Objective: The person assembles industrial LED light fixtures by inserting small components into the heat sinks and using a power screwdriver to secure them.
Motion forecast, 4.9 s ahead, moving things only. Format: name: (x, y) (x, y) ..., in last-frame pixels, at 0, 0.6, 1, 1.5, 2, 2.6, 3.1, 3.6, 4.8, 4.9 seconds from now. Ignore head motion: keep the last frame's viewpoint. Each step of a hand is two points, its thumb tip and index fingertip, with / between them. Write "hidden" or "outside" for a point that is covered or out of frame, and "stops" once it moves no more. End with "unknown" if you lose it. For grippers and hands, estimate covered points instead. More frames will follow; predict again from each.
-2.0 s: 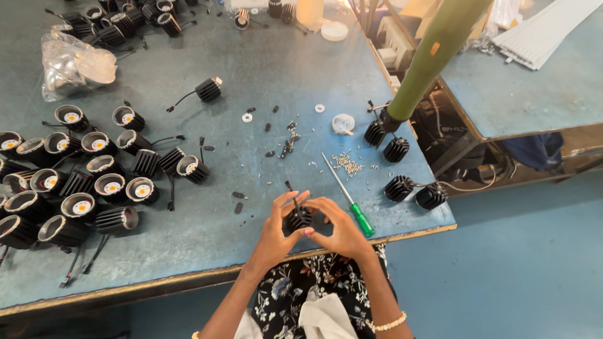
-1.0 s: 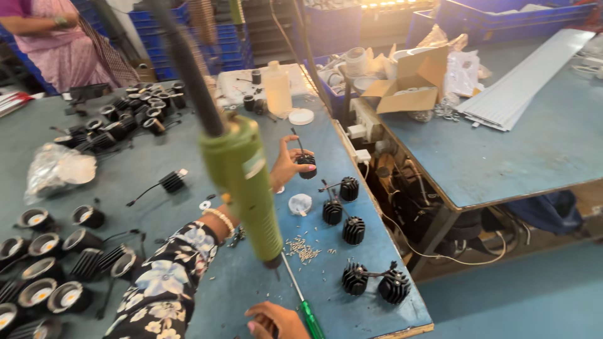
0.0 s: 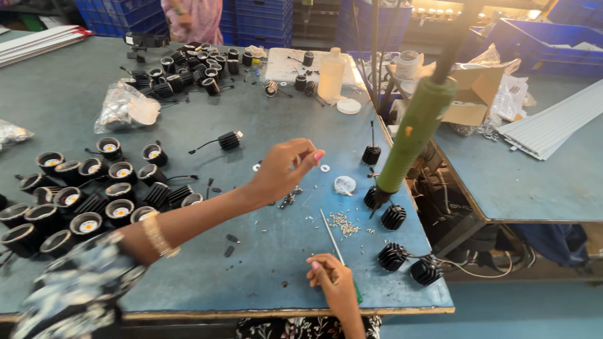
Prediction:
black heat sink with white square tab: (229, 140) (229, 140) (229, 140) (229, 140) (229, 140) (229, 140) (229, 140) (232, 141) (270, 267) (272, 269)
left hand: (323, 154)/(314, 162) (127, 313)/(170, 298) (92, 309)/(138, 291) (115, 283)/(153, 267) (181, 147)/(182, 144) (168, 198)/(186, 171) (170, 184)/(177, 160) (237, 149)/(226, 126) (275, 275)/(280, 266) (274, 281)/(283, 267)
right hand: (314, 265)/(309, 263) (311, 262)/(306, 260) (313, 262)/(307, 261) (312, 262)/(306, 260) (309, 260)/(304, 258) (314, 259)/(308, 257) (312, 259)/(306, 257) (319, 254)/(313, 253) (271, 296)/(274, 294) (271, 300)/(275, 296)

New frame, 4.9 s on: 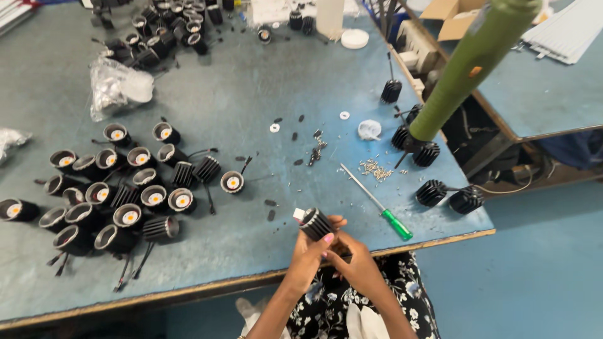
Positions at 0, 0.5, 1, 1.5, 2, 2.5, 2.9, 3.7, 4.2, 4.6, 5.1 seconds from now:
black heat sink with white square tab: (316, 224) (325, 237) (321, 235) (318, 233) (319, 239) (325, 240) (328, 243) (338, 75) (313, 57) (300, 44) (300, 44)
left hand: (328, 236)/(331, 222) (339, 254)/(334, 224) (345, 244)/(329, 226) (341, 238)/(330, 227) (342, 240)/(329, 228) (354, 248)/(343, 233) (353, 248)/(345, 238) (336, 149)/(334, 165) (346, 179)/(339, 190) (340, 174)/(337, 182) (348, 170)/(338, 184)
right hand: (326, 253)/(327, 248) (337, 264)/(332, 268) (335, 261)/(334, 257) (330, 262)/(327, 244) (335, 271)/(325, 250) (340, 272)/(334, 255) (341, 275)/(337, 265) (336, 72)/(336, 76) (308, 46)/(313, 55) (302, 38)/(303, 34) (283, 124)/(283, 119)

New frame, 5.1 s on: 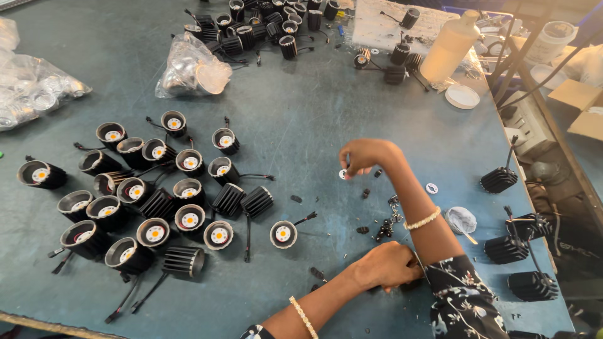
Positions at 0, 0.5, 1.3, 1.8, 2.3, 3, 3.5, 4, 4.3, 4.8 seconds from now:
left hand: (423, 271)/(402, 281) (420, 273)/(399, 284) (398, 285)/(399, 281) (417, 277)/(410, 277) (427, 258)/(398, 271) outside outside outside outside (362, 337)/(358, 332)
right hand: (348, 177)/(349, 170) (346, 171)/(352, 172) (357, 90)/(351, 90) (292, 172)/(278, 169) outside outside outside outside outside outside

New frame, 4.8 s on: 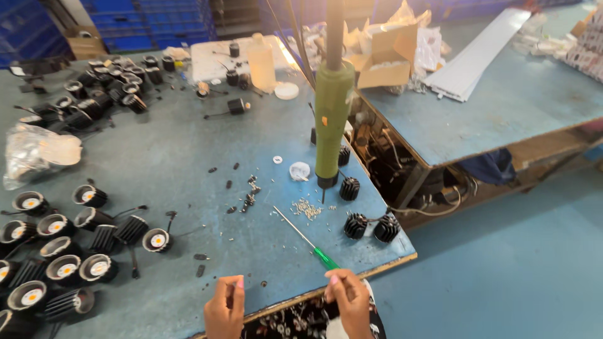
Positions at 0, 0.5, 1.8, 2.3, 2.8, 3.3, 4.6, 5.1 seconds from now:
black finned LED heat sink with cable: (386, 228) (387, 226) (257, 285) (250, 285) (252, 286) (252, 287) (256, 279) (257, 278)
left hand: (240, 281)/(238, 280) (237, 286)/(238, 287) (244, 302)/(243, 276) (248, 300)/(237, 280) (249, 300)/(242, 281) (248, 300)/(242, 281) (253, 284)/(240, 270) (252, 285)/(244, 272)
right hand: (334, 278)/(327, 275) (376, 235)/(401, 212) (265, 298)/(256, 266) (267, 290)/(255, 273) (260, 293)/(256, 278) (262, 292)/(260, 283) (270, 273)/(259, 267) (271, 270)/(258, 266)

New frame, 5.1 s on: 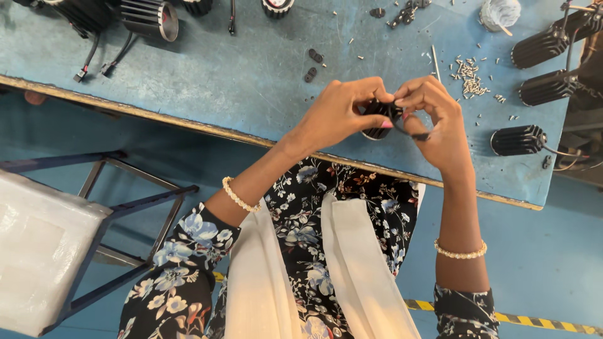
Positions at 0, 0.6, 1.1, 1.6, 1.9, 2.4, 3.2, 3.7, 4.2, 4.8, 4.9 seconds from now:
black finned LED heat sink with cable: (381, 118) (379, 121) (381, 122) (381, 121) (381, 121) (381, 119) (378, 121) (378, 120) (375, 121) (372, 127) (373, 127)
left hand: (390, 125)/(385, 103) (386, 134)/(387, 106) (390, 134)/(393, 104) (390, 133)/(390, 105) (391, 137)/(392, 105) (390, 132)/(392, 100) (392, 140)/(391, 108) (398, 135)/(393, 100) (385, 146)/(384, 107) (382, 151)/(381, 109) (383, 151)/(380, 109)
right hand: (409, 120)/(401, 106) (409, 120)/(400, 109) (409, 119)/(403, 108) (407, 117)/(402, 108) (406, 119)/(402, 110) (405, 117)/(403, 105) (403, 124)/(403, 110) (408, 115)/(400, 107) (402, 125)/(401, 114) (397, 134)/(399, 120) (398, 131)/(401, 118)

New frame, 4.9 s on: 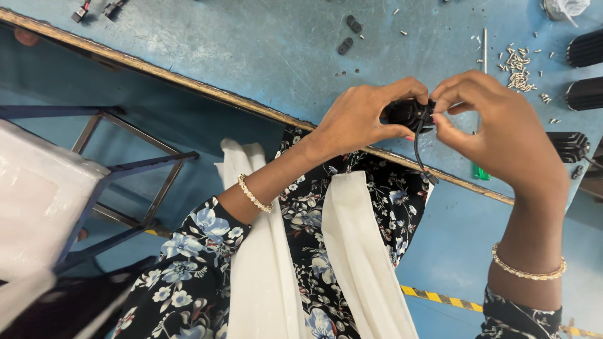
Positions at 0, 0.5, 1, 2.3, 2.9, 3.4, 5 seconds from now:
left hand: (416, 143)/(421, 95) (412, 140)/(417, 92) (409, 140)/(420, 90) (409, 140)/(423, 92) (406, 142)/(417, 96) (409, 142)/(425, 96) (403, 118)/(420, 99)
right hand: (438, 123)/(443, 108) (479, 89)/(488, 74) outside outside outside outside outside

